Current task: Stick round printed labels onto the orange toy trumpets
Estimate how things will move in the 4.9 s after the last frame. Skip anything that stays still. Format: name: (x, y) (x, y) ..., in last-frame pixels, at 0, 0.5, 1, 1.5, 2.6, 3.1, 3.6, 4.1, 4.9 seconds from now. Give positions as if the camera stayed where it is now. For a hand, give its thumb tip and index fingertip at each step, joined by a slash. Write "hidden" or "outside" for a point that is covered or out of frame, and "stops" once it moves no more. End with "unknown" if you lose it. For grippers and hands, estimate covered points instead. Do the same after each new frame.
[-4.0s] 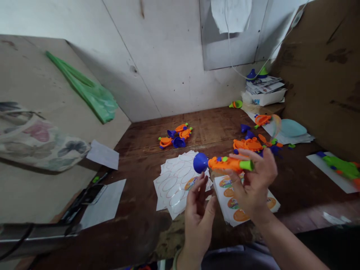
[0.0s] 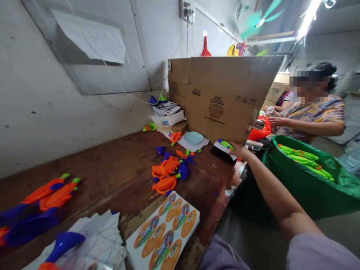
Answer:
right hand: (227, 152)/(228, 147) (225, 154)/(226, 149) (217, 158)/(218, 151) (172, 200)/(162, 192) (94, 269)/(98, 248) outside/(91, 254) outside outside outside

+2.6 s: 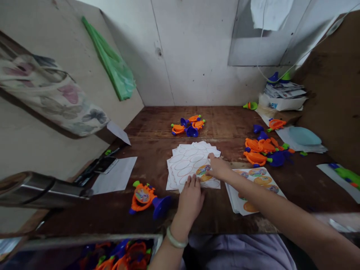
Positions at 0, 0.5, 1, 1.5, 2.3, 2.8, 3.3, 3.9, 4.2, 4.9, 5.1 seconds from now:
orange toy trumpet: (197, 125) (197, 125) (197, 125) (197, 125) (197, 125) (197, 125) (197, 126) (233, 186) (223, 191) (217, 180) (217, 179)
label backing sheet: (196, 173) (196, 172) (194, 180) (205, 177) (210, 176) (205, 166) (204, 161) stops
orange oval label: (206, 177) (206, 177) (207, 180) (218, 181) (217, 181) (229, 176) (247, 174) (277, 135) (273, 132) (231, 179) (231, 177)
oval cartoon label: (203, 170) (203, 170) (200, 173) (208, 175) (215, 179) (220, 181) (236, 181) (252, 130) (245, 133) (248, 136) (248, 137)
left hand: (200, 190)/(200, 178) (200, 191)/(200, 179) (193, 148)/(189, 142) (198, 151)/(200, 148) (193, 145)/(195, 144) (194, 145)/(197, 144) (202, 124)/(198, 119) (217, 170)/(231, 178) (240, 189)/(231, 165) (232, 190)/(216, 165) (231, 188)/(216, 164)
right hand: (204, 169)/(206, 161) (201, 167)/(203, 161) (208, 168)/(206, 167) (221, 170)/(209, 174) (224, 173)/(223, 160) (235, 187)/(225, 187) (247, 189)/(252, 177) (252, 164)/(279, 144) (241, 159)/(272, 138) (236, 169)/(257, 143) (238, 168)/(258, 142)

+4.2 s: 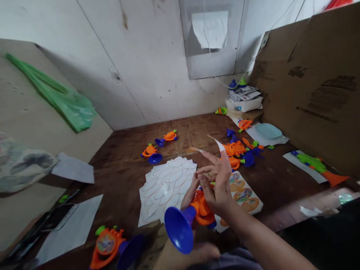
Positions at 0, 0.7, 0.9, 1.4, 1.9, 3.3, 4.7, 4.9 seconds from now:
orange toy trumpet: (197, 211) (179, 205) (178, 204) (177, 202) (176, 204) (177, 200) (175, 196) (174, 199)
orange oval label: (218, 145) (180, 207) (180, 206) (180, 204) (179, 204) (178, 200) hidden hidden
oval cartoon label: (195, 150) (201, 151) (201, 152) (200, 151) (199, 152) (201, 159) (184, 202) (184, 204)
left hand: (205, 208)/(200, 180) (192, 215)/(179, 187) (190, 213)/(178, 186) (190, 210)/(179, 186) (188, 213)/(179, 187) (186, 204)/(177, 187) (178, 207)/(170, 184) (179, 221)/(169, 188)
right hand: (201, 175)/(219, 151) (195, 189)/(210, 156) (196, 188)/(210, 156) (196, 187)/(209, 155) (195, 187)/(208, 155) (198, 187)/(210, 163) (192, 192)/(192, 189) (187, 192)/(190, 189)

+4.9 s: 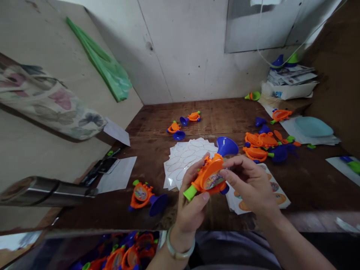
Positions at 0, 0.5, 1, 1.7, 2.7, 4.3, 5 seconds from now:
orange toy trumpet: (210, 173) (211, 175) (210, 175) (210, 176) (115, 190) stops
label backing sheet: (257, 188) (257, 188) (257, 188) (257, 188) (252, 185) (232, 196) (219, 197)
orange oval label: hidden hidden hidden hidden (241, 192) (223, 208) (207, 214)
left hand: (209, 194)/(200, 163) (213, 191)/(204, 164) (212, 190)/(204, 166) (210, 187)/(204, 168) (198, 188)/(199, 180) (215, 187)/(219, 197) (198, 175)/(200, 191)
right hand: (218, 171)/(222, 169) (218, 172)/(220, 170) (216, 172)/(219, 170) (216, 170)/(213, 172) (255, 204)/(240, 204) (227, 185)/(221, 179) (219, 232)/(210, 235)

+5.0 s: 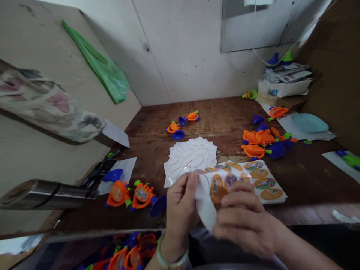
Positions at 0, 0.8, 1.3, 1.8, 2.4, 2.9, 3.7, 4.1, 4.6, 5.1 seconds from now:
orange toy trumpet: (174, 129) (174, 129) (174, 129) (174, 129) (174, 129) (173, 128) (220, 201) (198, 192) (201, 180) (199, 187)
label backing sheet: (218, 193) (218, 178) (220, 167) (221, 166) (199, 167) (191, 162) stops
orange oval label: (207, 210) (225, 175) (226, 184) (224, 166) (214, 220) (217, 195) (242, 172) (222, 180) (220, 180) (218, 182)
oval cartoon label: hidden (218, 174) (216, 187) (217, 160) (208, 228) (224, 175) (232, 139) (225, 142) (231, 146) (231, 148)
left hand: (197, 172)/(200, 188) (204, 170)/(202, 177) (208, 163)/(201, 172) (212, 163)/(204, 168) (191, 141)/(188, 141) (180, 124)/(177, 123) (212, 191)/(207, 166) (213, 192)/(191, 165) (215, 194)/(197, 161) (216, 191)/(204, 171)
right hand: (218, 226)/(211, 229) (225, 177)/(217, 181) (223, 186)/(216, 190) (221, 173)/(211, 169) (219, 216)/(212, 223) (229, 189)/(232, 173) (239, 164)/(236, 148) (215, 179)/(232, 145) (214, 176)/(236, 148) (213, 180)/(236, 149)

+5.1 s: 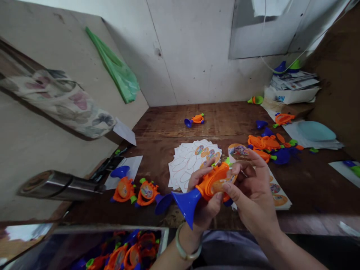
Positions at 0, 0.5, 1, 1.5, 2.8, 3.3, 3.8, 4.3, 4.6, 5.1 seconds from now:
orange oval label: (223, 184) (221, 185) (219, 186) (219, 192) hidden hidden hidden hidden hidden hidden
oval cartoon label: (238, 151) (237, 152) (237, 156) (239, 160) (214, 195) (226, 184) (221, 181) (220, 181) (220, 181) (218, 186)
left hand: (223, 192)/(211, 172) (221, 190)/(212, 172) (216, 191)/(209, 172) (216, 199)/(207, 183) (213, 187)/(202, 162) (216, 193)/(202, 167) (221, 196)/(206, 166) (217, 189)/(207, 164) (215, 188)/(207, 166) (213, 193)/(204, 171)
right hand: (219, 181)/(243, 152) (219, 182)/(242, 154) (224, 179)/(246, 157) (225, 176)/(245, 162) (223, 194)/(226, 182) (231, 176)/(230, 171) (218, 182)/(232, 172) (217, 184)/(231, 175) (218, 185)/(229, 177) (224, 181)/(226, 186)

